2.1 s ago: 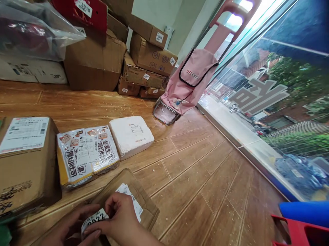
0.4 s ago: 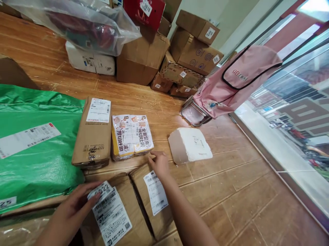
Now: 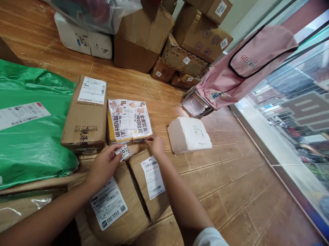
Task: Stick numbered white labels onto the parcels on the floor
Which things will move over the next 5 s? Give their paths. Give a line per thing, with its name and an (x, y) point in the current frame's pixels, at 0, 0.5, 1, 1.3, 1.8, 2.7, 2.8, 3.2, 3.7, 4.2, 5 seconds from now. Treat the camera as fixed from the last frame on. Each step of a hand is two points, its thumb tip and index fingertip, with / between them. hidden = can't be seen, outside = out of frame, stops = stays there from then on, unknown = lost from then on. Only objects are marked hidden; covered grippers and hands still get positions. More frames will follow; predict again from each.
white label 3022: (122, 152) (124, 148) (132, 135) (136, 130) (138, 128) hidden hidden hidden hidden hidden hidden
white label 3023: hidden hidden hidden hidden (134, 148) (156, 121) (157, 122) (156, 121) (170, 112) (122, 147) (107, 161)
left hand: (124, 152)/(125, 146) (125, 149)/(122, 142) (132, 139)/(131, 131) (139, 131)/(137, 128) (140, 128)/(139, 128) (149, 137)/(151, 137) (149, 137)/(151, 135) (148, 134)/(149, 132) (146, 133)/(149, 131) (68, 153)/(73, 150) (78, 150)/(77, 151)
right hand: (146, 141)/(145, 140) (146, 143)/(144, 143) (145, 141)/(145, 142) (150, 137)/(147, 138) (139, 150)/(141, 150) (154, 137)/(157, 124) (154, 136)/(158, 124) (152, 133)/(158, 123) (155, 129)/(165, 120) (118, 151)/(131, 152) (100, 175)/(117, 162)

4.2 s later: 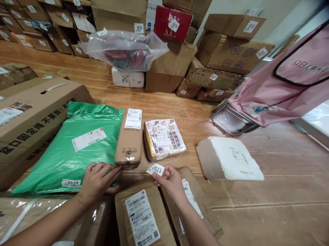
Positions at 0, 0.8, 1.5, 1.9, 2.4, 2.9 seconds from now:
white label 3023: (156, 169) (144, 181) (133, 152) stops
left hand: (117, 169)/(120, 167) (123, 167)/(122, 168) (124, 168)/(124, 168) (125, 171)/(125, 172) (125, 173)/(125, 177) (131, 183)/(133, 187)
right hand: (153, 174)/(163, 174) (140, 195)/(151, 183) (138, 152)/(141, 153) stops

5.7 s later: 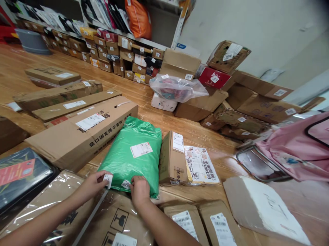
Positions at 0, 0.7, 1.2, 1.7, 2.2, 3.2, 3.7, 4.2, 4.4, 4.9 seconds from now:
white label 3024: (107, 180) (125, 170) (125, 171) (121, 173) (133, 175) hidden hidden hidden hidden hidden
white label 3025: (126, 184) (125, 184) (123, 188) (123, 194) (143, 189) (144, 177) hidden hidden hidden hidden
left hand: (112, 178)/(112, 178) (129, 167)/(128, 168) (132, 169)/(127, 169) (126, 176)/(124, 174) (135, 181)/(134, 179) (133, 190)/(135, 178) unknown
right hand: (132, 185)/(131, 182) (131, 190)/(125, 189) (130, 192)/(125, 193) (130, 195)/(129, 200) (147, 190)/(150, 192) (149, 180)/(152, 186) unknown

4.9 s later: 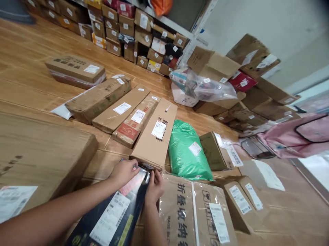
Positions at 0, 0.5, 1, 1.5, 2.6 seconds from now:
white label 3025: hidden (142, 181) (154, 177) (168, 172) (173, 110)
white label 3026: hidden hidden (150, 169) (149, 161) hidden
left hand: (139, 168)/(138, 168) (146, 167)/(145, 166) (148, 166)/(150, 169) (155, 162)/(150, 160) (156, 146)/(154, 137)
right hand: (155, 172)/(155, 170) (152, 169)/(151, 168) (150, 170)/(147, 170) (163, 180)/(170, 174) (176, 112)/(183, 110)

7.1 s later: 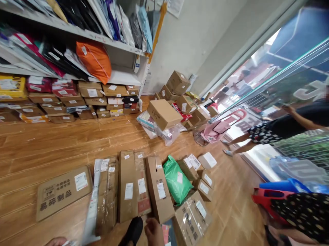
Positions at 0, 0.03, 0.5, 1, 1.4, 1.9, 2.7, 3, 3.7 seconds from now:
white label 3026: hidden hidden (130, 171) (132, 172) (132, 172) (139, 179) (141, 157) stops
white label 3027: (140, 156) (140, 156) (140, 156) (140, 157) (140, 158) (143, 181) (141, 163) (141, 166) (140, 173)
right hand: (143, 224)/(145, 224) (145, 215)/(147, 215) (143, 163)/(144, 162) (143, 156)/(144, 157) (142, 155)/(142, 155) (143, 181)/(143, 181) (143, 158)/(143, 160) (140, 155)/(145, 154) (144, 176)/(147, 175)

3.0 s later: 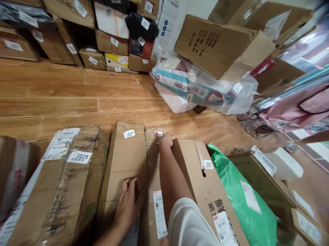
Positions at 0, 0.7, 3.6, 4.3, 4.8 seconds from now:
white label 3027: (163, 157) (163, 181) (127, 132) stops
white label 3028: (129, 133) (133, 133) hidden outside (12, 205)
left hand: (140, 189)/(138, 179) (135, 135)/(134, 133) unknown
right hand: (156, 134)/(166, 134) (169, 187)/(174, 182) (87, 159)/(94, 151) (86, 157)/(88, 155) (84, 158)/(85, 155)

